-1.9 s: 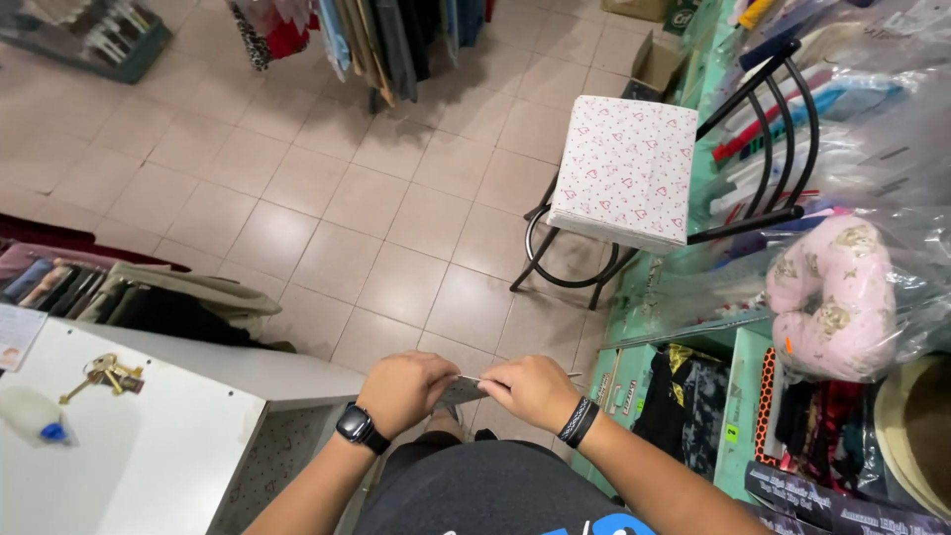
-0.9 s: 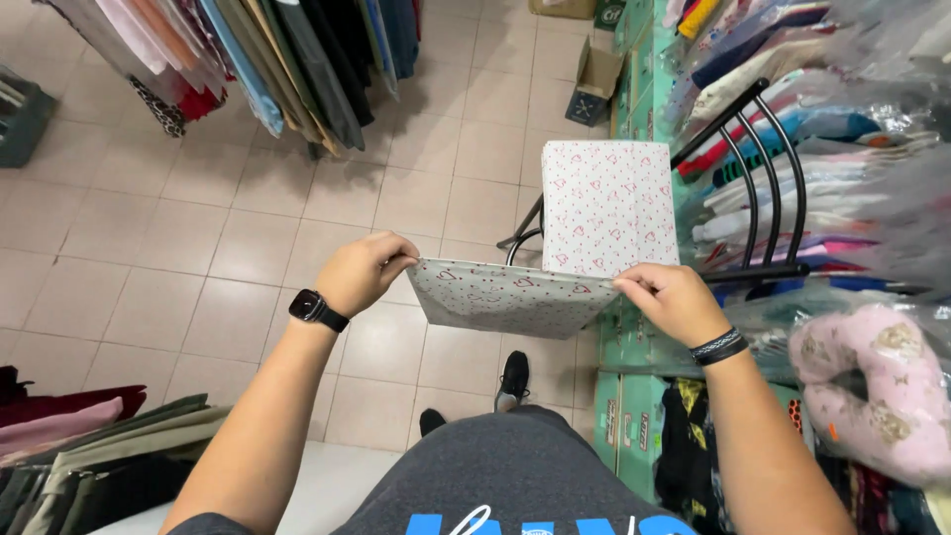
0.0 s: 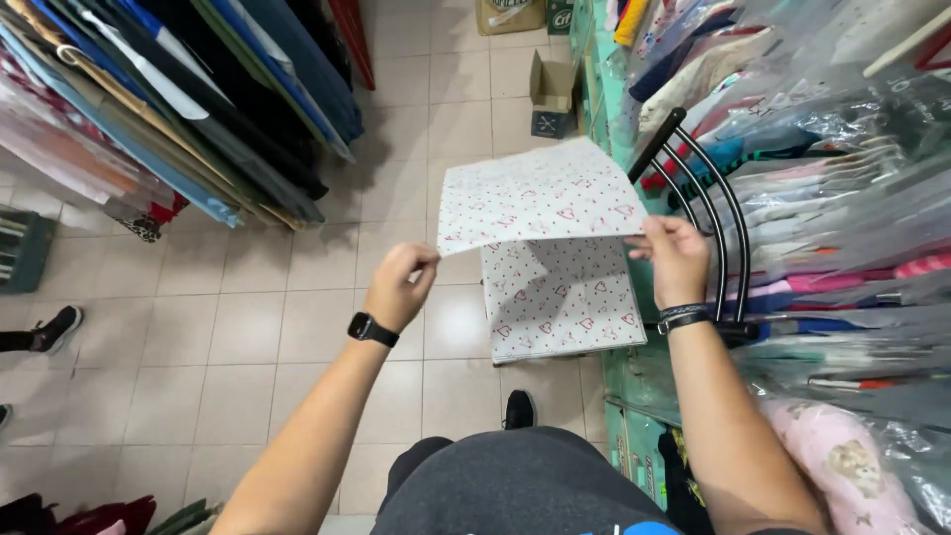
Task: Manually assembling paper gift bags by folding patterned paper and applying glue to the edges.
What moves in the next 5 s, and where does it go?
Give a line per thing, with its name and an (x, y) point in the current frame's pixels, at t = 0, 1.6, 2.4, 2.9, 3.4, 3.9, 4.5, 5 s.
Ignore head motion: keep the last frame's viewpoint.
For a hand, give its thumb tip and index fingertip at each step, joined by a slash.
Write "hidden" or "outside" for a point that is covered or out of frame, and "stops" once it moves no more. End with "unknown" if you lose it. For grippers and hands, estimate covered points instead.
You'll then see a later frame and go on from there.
heart-patterned paper bag: (538, 198) (565, 261) (533, 221) stops
left hand: (433, 260)/(438, 259) (495, 358)/(495, 350) outside outside outside outside outside outside
right hand: (647, 222)/(649, 219) (624, 335)/(642, 329) unknown

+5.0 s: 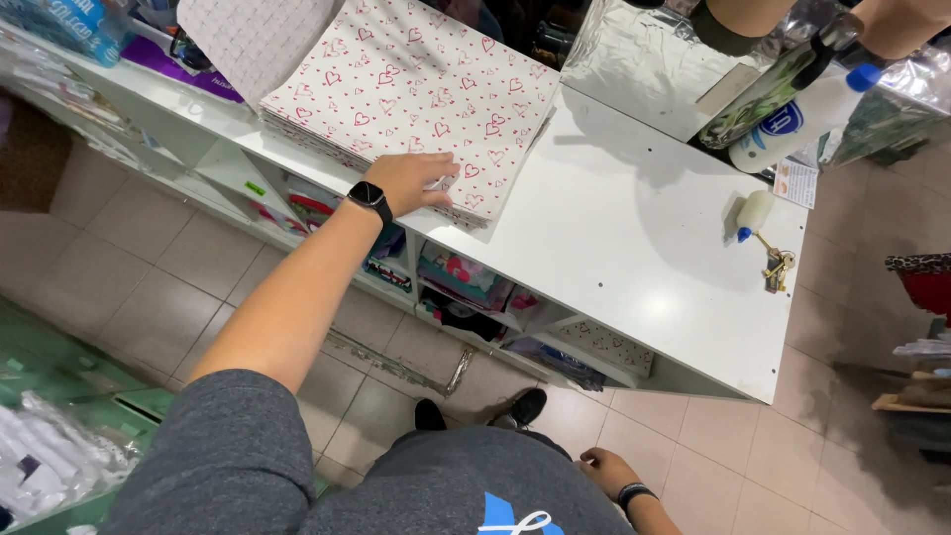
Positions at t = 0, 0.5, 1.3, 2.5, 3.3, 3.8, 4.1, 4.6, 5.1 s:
heart-patterned paper sheet: (416, 101) (416, 101) (416, 101) (416, 101) (416, 101) (409, 75) (422, 1) outside outside
left hand: (450, 201)/(459, 173) (452, 204)/(445, 199) (454, 206)/(455, 183) (441, 198)/(466, 160) (453, 189)/(459, 183) (442, 91)/(442, 92) outside outside outside
right hand: (578, 461)/(581, 462) (529, 380)/(524, 368) (509, 233)/(506, 223) (456, 216)/(453, 197) (464, 195)/(475, 177) (479, 194)/(507, 170) (472, 192)/(500, 173) (476, 198)/(497, 176) (405, 144)/(410, 103)

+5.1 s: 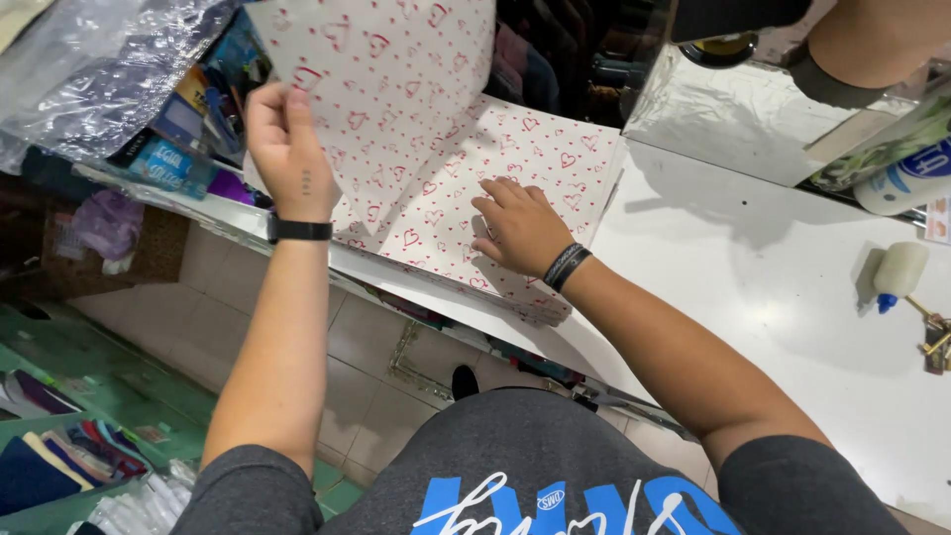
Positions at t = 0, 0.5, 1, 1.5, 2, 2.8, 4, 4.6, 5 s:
heart-patterned paper sheet: (386, 97) (369, 92) (349, 66) (265, 50) (260, 41) (341, 90) (625, 256) (645, 272) (647, 265)
small glue bottle with blue tip: (897, 273) (897, 273) (897, 273) (897, 273) (897, 273) (897, 273) (897, 273) (894, 268) (861, 252)
left hand: (289, 92)/(295, 92) (239, 98)/(250, 98) (203, 54)/(215, 53) (43, 22)/(62, 17) (11, 21)/(41, 22) (260, 173)/(273, 170) (645, 353)/(653, 347) (754, 340)/(773, 288) (769, 290)/(776, 252)
right hand: (476, 245)/(477, 202) (428, 191)/(430, 162) (431, 190)/(428, 161) (413, 201)/(428, 160) (409, 180)/(395, 139) (426, 200)/(428, 178) (739, 337)/(732, 342) (904, 280)/(910, 287) (876, 240)/(905, 263)

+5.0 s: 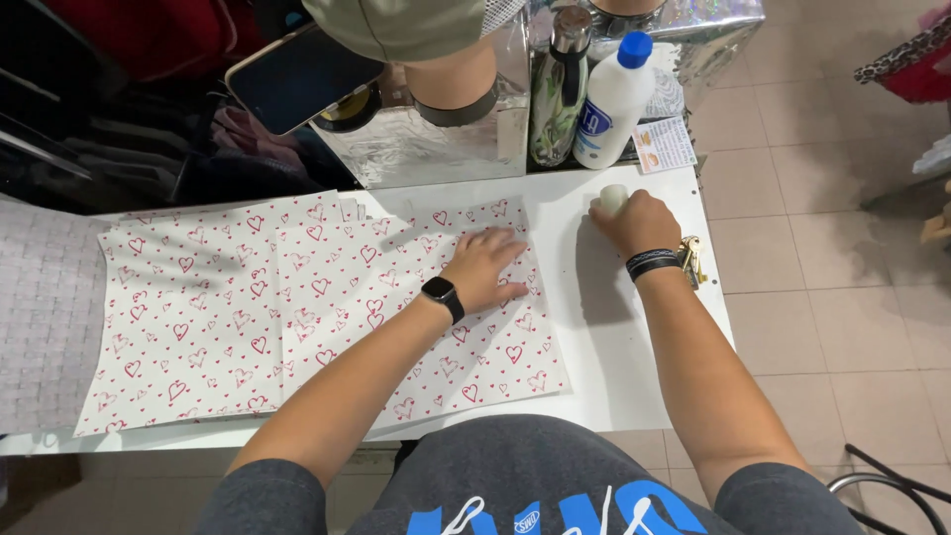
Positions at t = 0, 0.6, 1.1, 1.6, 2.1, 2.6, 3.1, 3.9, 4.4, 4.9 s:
heart-patterned paper sheet: (419, 309) (419, 309) (419, 309) (419, 309) (419, 309) (419, 309) (419, 309) (419, 316) (429, 358) (431, 404)
small glue bottle with blue tip: (612, 204) (564, 182) (556, 178) (562, 193) (568, 224) (576, 266) (589, 322) (630, 318) (654, 272) (654, 272)
left hand: (527, 287)/(525, 246) (546, 284)/(528, 225) (543, 272)/(524, 237) (544, 272)/(522, 239) (531, 276)/(515, 251) (528, 280)/(515, 248) (534, 291)/(508, 254) (519, 262)/(501, 236) (497, 295)/(484, 250) (473, 338)/(449, 293)
right hand: (593, 202)/(632, 208) (533, 185)/(543, 181) (521, 180)/(531, 182) (526, 194)/(537, 201) (531, 226)/(540, 231) (537, 270)/(544, 270) (555, 323)/(561, 330) (612, 317)/(630, 315) (643, 347)/(656, 368) (535, 469)/(533, 480)

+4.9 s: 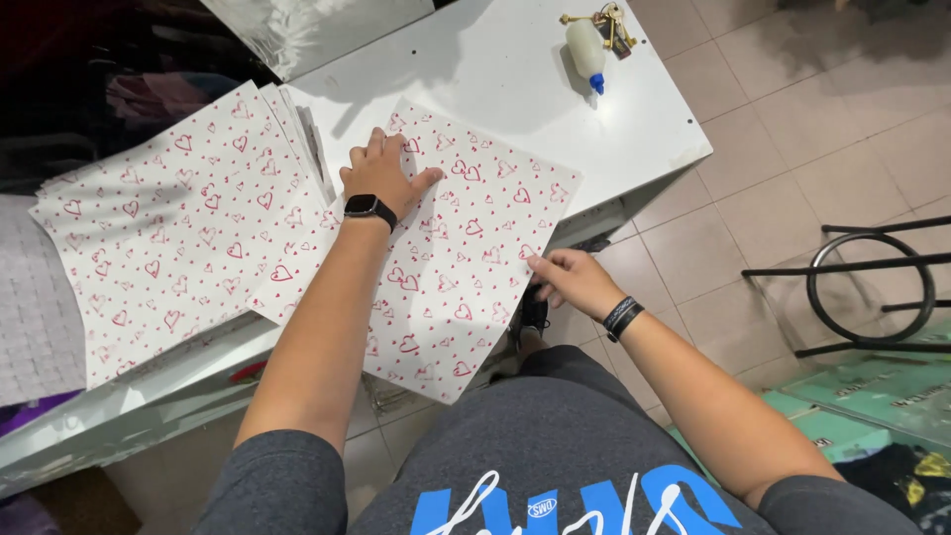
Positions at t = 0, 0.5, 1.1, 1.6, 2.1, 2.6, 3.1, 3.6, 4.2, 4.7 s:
heart-patterned paper sheet: (419, 250) (492, 263) (506, 228) (534, 208) (531, 207) (512, 201) (507, 207) stops
left hand: (435, 171)/(398, 141) (447, 241)/(403, 220) (466, 272)/(423, 259) (497, 208)/(455, 149) (507, 209)/(482, 165) (486, 188)/(479, 161) (472, 187)/(475, 168) (466, 202)/(473, 170) (474, 217)/(480, 191) (476, 212)/(474, 210)
right hand: (531, 259)/(535, 277) (593, 213)/(593, 216) (587, 188)/(593, 179) (607, 175)/(603, 165) (589, 164)/(586, 144) (551, 153)/(551, 103) (490, 196)/(484, 157) (486, 190)/(483, 159) (485, 193)/(479, 176) (483, 193)/(475, 180)

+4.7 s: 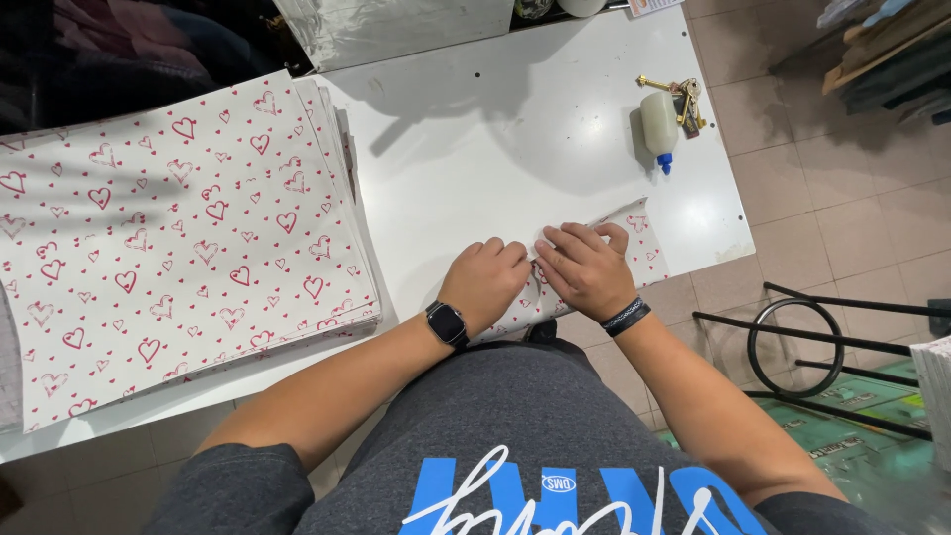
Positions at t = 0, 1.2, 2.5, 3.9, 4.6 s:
left hand: (522, 270)/(519, 268) (517, 268)/(516, 270) (499, 275)/(499, 281) (474, 293)/(460, 291) (456, 307)/(454, 290)
right hand: (540, 259)/(535, 245) (541, 273)/(539, 242) (567, 265)/(586, 228) (609, 240)/(606, 216) (627, 254)/(616, 218)

